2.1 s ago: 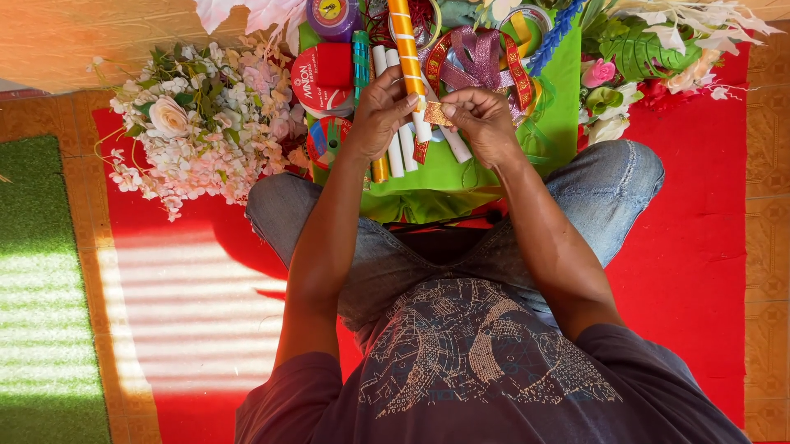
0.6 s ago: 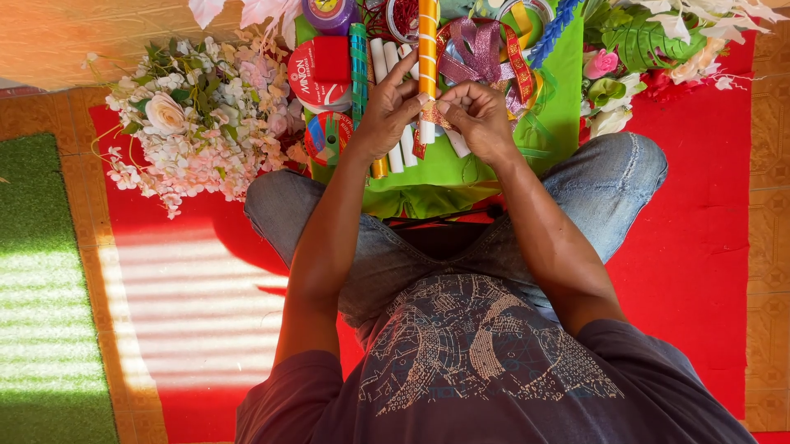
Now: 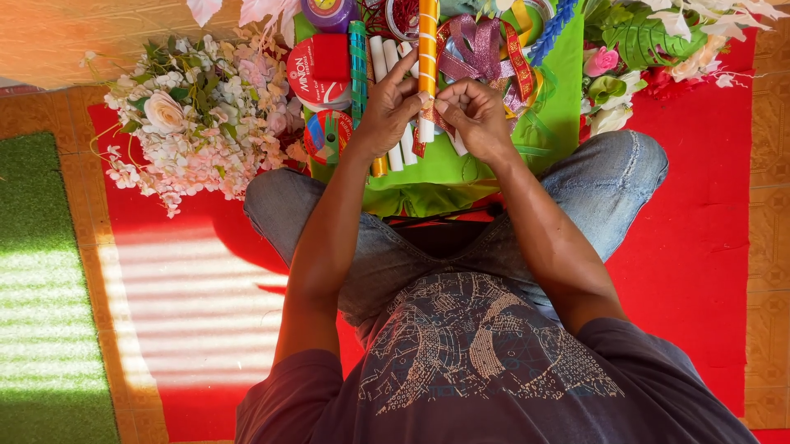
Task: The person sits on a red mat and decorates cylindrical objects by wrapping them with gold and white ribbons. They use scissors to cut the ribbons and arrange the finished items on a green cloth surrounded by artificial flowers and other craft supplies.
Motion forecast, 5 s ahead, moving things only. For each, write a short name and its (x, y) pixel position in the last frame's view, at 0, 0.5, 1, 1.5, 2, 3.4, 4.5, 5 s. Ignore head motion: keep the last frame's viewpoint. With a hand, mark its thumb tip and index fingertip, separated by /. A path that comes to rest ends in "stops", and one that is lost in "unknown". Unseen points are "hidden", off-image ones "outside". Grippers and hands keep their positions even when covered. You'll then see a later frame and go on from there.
gold and white spiral-wrapped tube: (427, 64) (429, 65) (432, 65) (432, 67) (423, 59) (397, 50) (373, 56) (376, 58)
short copper glitter ribbon piece: (428, 107) (429, 107) (431, 107) (431, 107) (429, 105) hidden (435, 113) (434, 92)
left hand: (429, 96)/(419, 47) (429, 97)/(422, 48) (433, 99)/(422, 49) (433, 99)/(423, 50) (427, 92)/(412, 45) (415, 81)/(405, 68) (400, 71)/(388, 57) (406, 76)/(376, 44)
right hand: (436, 104)/(437, 102) (431, 109)/(436, 103) (433, 106)/(440, 100) (431, 106)/(438, 104) (444, 95)/(450, 89) (431, 111)/(432, 84) (440, 99)/(449, 83) (452, 93)/(448, 80)

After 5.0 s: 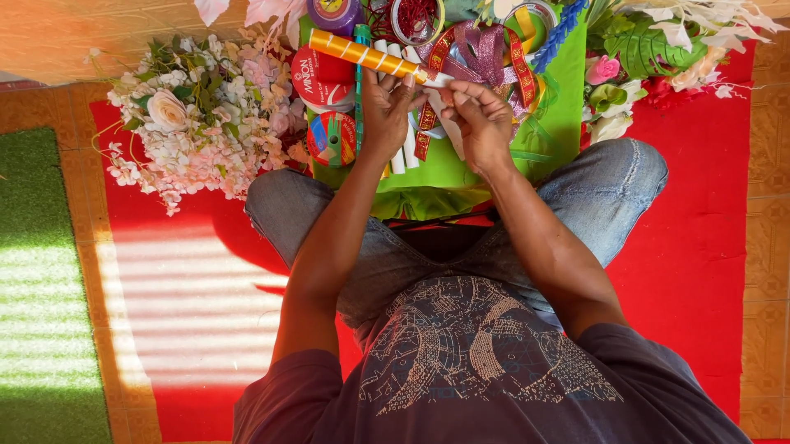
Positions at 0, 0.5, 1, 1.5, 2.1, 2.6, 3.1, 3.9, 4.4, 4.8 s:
gold and white spiral-wrapped tube: (380, 60) (385, 59) (391, 60) (392, 56) (395, 55) (406, 55) (411, 54) (429, 57) (415, 54) (419, 51)
left hand: (410, 79)/(380, 47) (417, 82)/(393, 51) (419, 84)/(393, 48) (421, 88)/(402, 46) (418, 86)/(412, 53) (437, 101)/(416, 52) (432, 102)/(425, 56) (443, 107)/(440, 70) (433, 97)/(433, 70) (436, 98)/(435, 69)
right hand: (454, 97)/(452, 84) (465, 87)/(457, 79) (462, 84)/(459, 94) (456, 98)/(456, 97) (454, 103)/(453, 100) (446, 109)/(446, 103) (442, 111)/(441, 107) (441, 107)/(445, 99) stops

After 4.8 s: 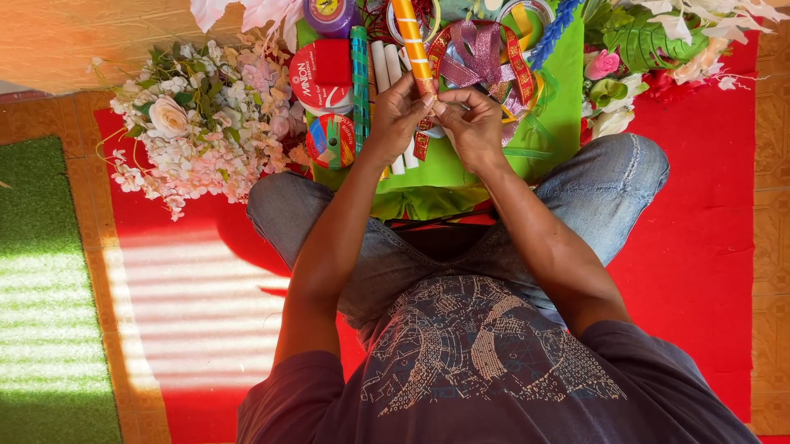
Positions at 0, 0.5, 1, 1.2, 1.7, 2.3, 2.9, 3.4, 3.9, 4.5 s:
gold and white spiral-wrapped tube: (416, 52) (390, 47) (381, 56) (380, 68) (396, 119) (412, 135) stops
short copper glitter ribbon piece: (426, 88) (428, 96) (425, 91) (430, 91) (453, 96) (448, 95) (428, 88) stops
left hand: (434, 98)/(432, 69) (430, 91)/(426, 73) (425, 89)/(426, 78) (429, 92)/(429, 78) (409, 86)/(429, 85) (455, 94)/(451, 88) (427, 82)/(424, 84) stops
right hand: (434, 107)/(438, 98) (433, 104)/(437, 97) (427, 112)/(437, 91) (434, 104)/(441, 87) (465, 95)/(460, 78) (459, 87)/(452, 77) (469, 107)/(462, 95) (582, 53)/(578, 55) (566, 35)/(564, 38) (562, 38)/(560, 34)

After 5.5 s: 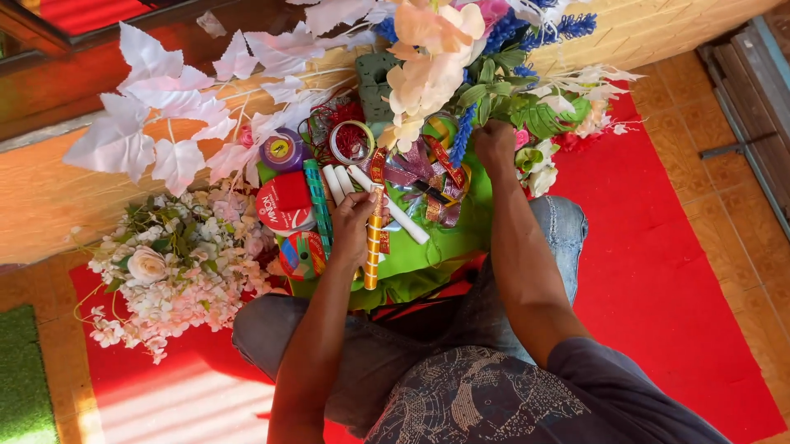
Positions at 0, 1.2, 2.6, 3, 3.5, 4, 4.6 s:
gold and white spiral-wrapped tube: (374, 229) (377, 239) (378, 236) (375, 240) (365, 177) (333, 170) (332, 161)
short copper glitter ribbon piece: (377, 194) (383, 203) (384, 199) (393, 208) (404, 174) (371, 197) (363, 195)
left hand: (376, 194)/(374, 195) (381, 197)/(381, 198) (380, 196)/(382, 198) (395, 206)/(393, 205) (386, 213)/(386, 218) (383, 199)/(374, 186) (371, 194)/(365, 178)
right hand: (476, 129)/(477, 135) (479, 129)/(473, 131) (403, 190)/(399, 172) (397, 205)/(389, 175) (421, 168)/(423, 151) (388, 203)/(393, 184) (390, 202)/(387, 201)

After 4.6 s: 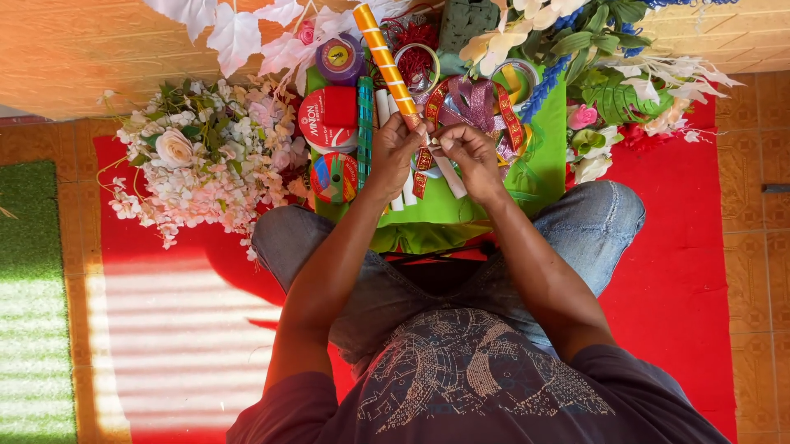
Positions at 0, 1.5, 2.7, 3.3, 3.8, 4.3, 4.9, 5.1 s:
gold and white spiral-wrapped tube: (394, 78) (412, 77) (384, 91) (381, 110) (383, 122) stops
short copper glitter ribbon piece: (416, 125) (424, 130) (421, 128) (428, 129) stops
left hand: (425, 126)/(422, 107) (434, 136)/(432, 116) (424, 130)/(422, 110) (423, 131)/(425, 116) (428, 133)/(429, 120) stops

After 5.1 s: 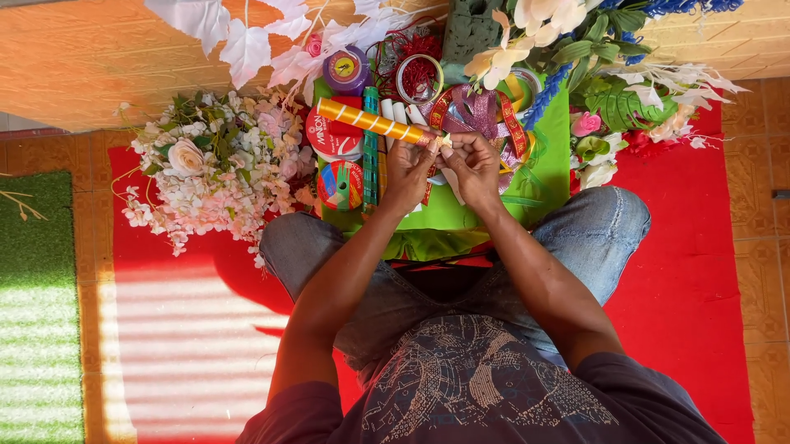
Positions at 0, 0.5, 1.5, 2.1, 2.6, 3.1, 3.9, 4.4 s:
gold and white spiral-wrapped tube: (385, 127) (382, 133) (383, 133) (389, 114) (392, 104) (433, 119) (464, 131) (453, 135)
short copper glitter ribbon piece: (431, 141) (430, 144) (434, 144) (434, 141) (420, 150) (426, 168) (417, 125) hidden
left hand: (436, 144)/(430, 130) (439, 145)/(429, 129) (438, 144)/(429, 132) (421, 134)/(422, 113) (398, 125)/(410, 110) (438, 146)/(434, 145) (408, 128)/(395, 105) (437, 148)/(434, 129)
right hand: (445, 149)/(448, 138) (445, 151)/(451, 138) (439, 151)/(441, 140) (439, 152)/(446, 135) (436, 157)/(431, 145) (457, 141)/(449, 131) (468, 133)/(475, 124) (446, 153)/(450, 137)

